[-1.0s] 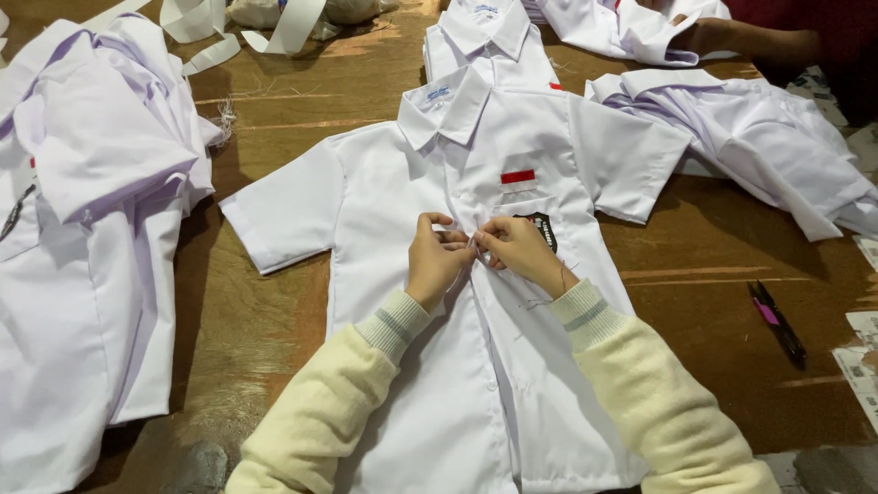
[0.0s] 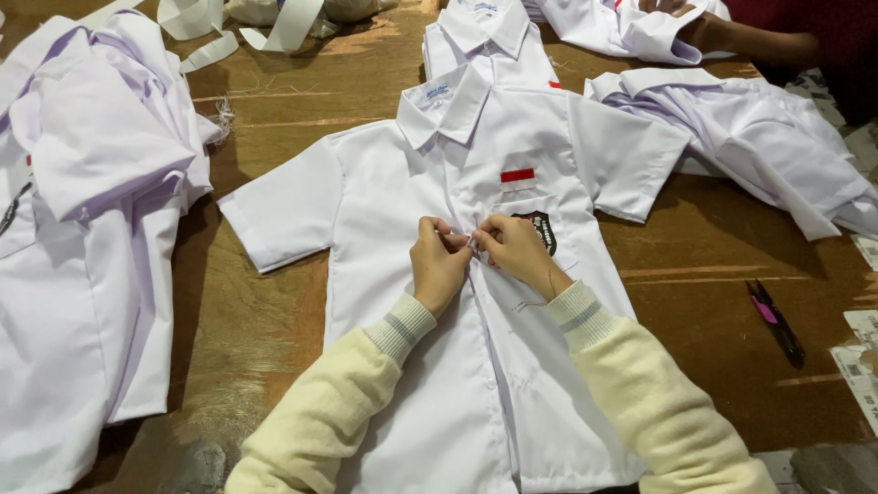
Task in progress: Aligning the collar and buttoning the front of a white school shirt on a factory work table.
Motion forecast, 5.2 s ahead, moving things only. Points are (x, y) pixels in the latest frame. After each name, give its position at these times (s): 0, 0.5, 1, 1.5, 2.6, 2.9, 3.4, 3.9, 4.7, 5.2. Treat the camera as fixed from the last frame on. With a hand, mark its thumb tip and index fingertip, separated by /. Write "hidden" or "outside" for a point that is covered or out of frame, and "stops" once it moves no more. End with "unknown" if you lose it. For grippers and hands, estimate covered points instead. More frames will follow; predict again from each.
left hand: (465, 249)/(446, 233) (466, 251)/(448, 234) (466, 249)/(453, 239) (476, 250)/(464, 238) (478, 240)/(457, 230) (470, 240)/(454, 229) (468, 237)/(451, 226) (468, 237)/(440, 224) (469, 237)/(448, 224) (464, 238)/(449, 225)
right hand: (475, 234)/(477, 238) (475, 237)/(475, 240) (476, 235)/(476, 239) (475, 235)/(476, 233) (480, 248)/(481, 221) (474, 251)/(480, 225) stops

